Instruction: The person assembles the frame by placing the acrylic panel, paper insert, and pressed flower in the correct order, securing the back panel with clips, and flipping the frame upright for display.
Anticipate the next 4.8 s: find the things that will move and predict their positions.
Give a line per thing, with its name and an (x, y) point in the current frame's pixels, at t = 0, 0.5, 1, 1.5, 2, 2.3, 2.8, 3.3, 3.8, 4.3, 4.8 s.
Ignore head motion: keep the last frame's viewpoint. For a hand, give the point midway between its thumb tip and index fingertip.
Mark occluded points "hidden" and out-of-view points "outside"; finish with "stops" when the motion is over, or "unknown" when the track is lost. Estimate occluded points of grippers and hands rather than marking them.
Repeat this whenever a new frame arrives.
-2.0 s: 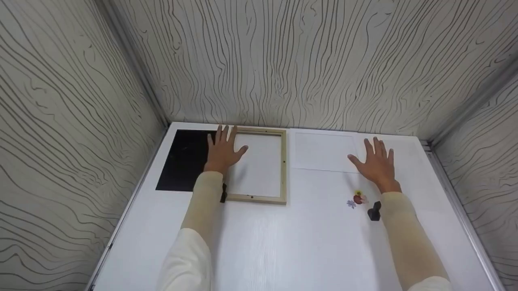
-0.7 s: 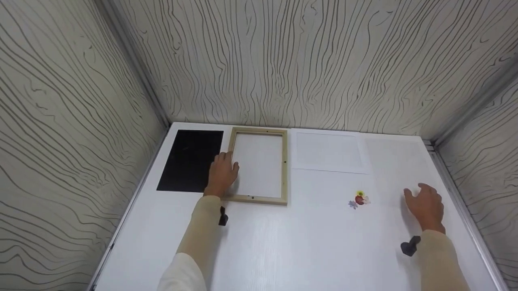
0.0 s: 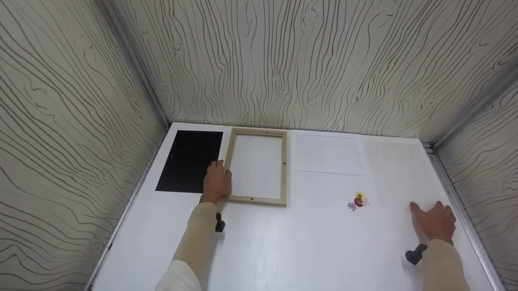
clear acrylic panel: (401, 171) (401, 174) (403, 177) (407, 177) (411, 178) (413, 178) (417, 180) (416, 177) (406, 170) (393, 164) (384, 163)
left hand: (233, 173) (230, 180) (230, 184) (230, 184) (232, 180) (232, 182) (234, 186) stops
right hand: (431, 210) (430, 212) (430, 219) (435, 218) (443, 216) (445, 218) (454, 209) (458, 201) (447, 196) (432, 191) (424, 187)

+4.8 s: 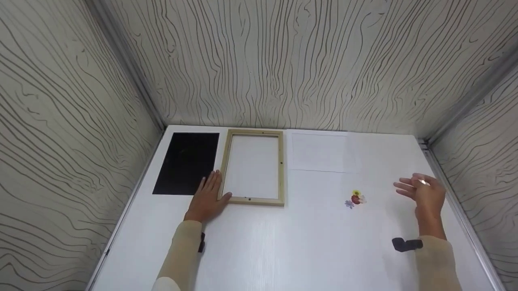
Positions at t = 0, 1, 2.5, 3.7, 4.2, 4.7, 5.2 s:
clear acrylic panel: (380, 160) (360, 154) (323, 154) (299, 159) (290, 160) (282, 162) (273, 163)
right hand: (419, 182) (396, 175) (357, 175) (331, 179) (320, 181) (312, 183) (303, 185)

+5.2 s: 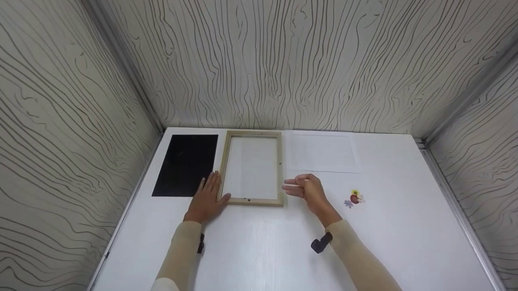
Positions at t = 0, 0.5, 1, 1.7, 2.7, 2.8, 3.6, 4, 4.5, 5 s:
clear acrylic panel: (272, 163) (265, 164) (260, 165) (255, 164) (252, 164) stops
right hand: (302, 185) (295, 188) (289, 190) (282, 187) stops

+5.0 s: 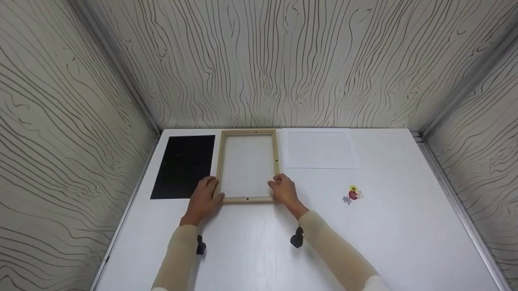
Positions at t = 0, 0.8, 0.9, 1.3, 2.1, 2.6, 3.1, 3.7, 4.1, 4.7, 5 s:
white paper mat insert: (320, 148) (320, 148) (320, 148) (320, 148) (320, 148) (320, 148) (321, 150) (326, 156) stops
right hand: (278, 187) (279, 191) (279, 191) (281, 191) (340, 170) (365, 166) (361, 174) (371, 179) (372, 180) (371, 182) (370, 184)

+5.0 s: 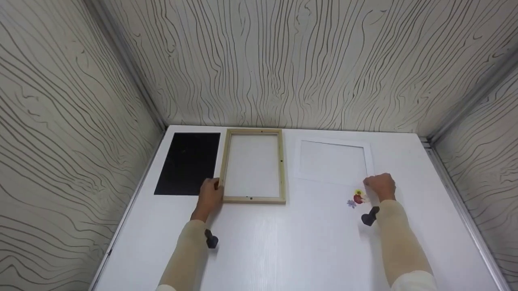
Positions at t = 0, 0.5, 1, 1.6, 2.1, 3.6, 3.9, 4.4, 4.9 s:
clear acrylic panel: (253, 165) (253, 165) (253, 165) (253, 165) (253, 165) (264, 166) stops
white paper mat insert: (333, 161) (335, 160) (338, 160) (341, 158) (340, 157) (309, 159) (303, 159) (297, 161) (293, 164)
wooden picture frame: (253, 165) (253, 165) (253, 165) (253, 165) (253, 165) (264, 166) stops
left hand: (227, 189) (228, 189) (228, 189) (230, 189) (230, 189) (238, 191) (239, 191) (237, 188) (236, 175)
right hand: (375, 189) (380, 187) (388, 182) (390, 179) (391, 175) (363, 160) (357, 157) (350, 157) (346, 158)

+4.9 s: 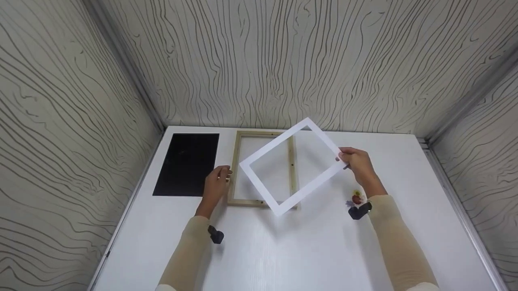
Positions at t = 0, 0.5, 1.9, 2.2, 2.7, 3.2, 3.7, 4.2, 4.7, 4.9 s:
white paper mat insert: (292, 165) (288, 173) (277, 158) (271, 156) (268, 161) (265, 164) stops
left hand: (235, 175) (251, 177) (247, 178) (244, 178) (243, 182) (241, 185) (242, 186) (242, 187) (241, 192) (241, 191)
right hand: (345, 158) (338, 160) (310, 175) (304, 181) (302, 179) (299, 180) stops

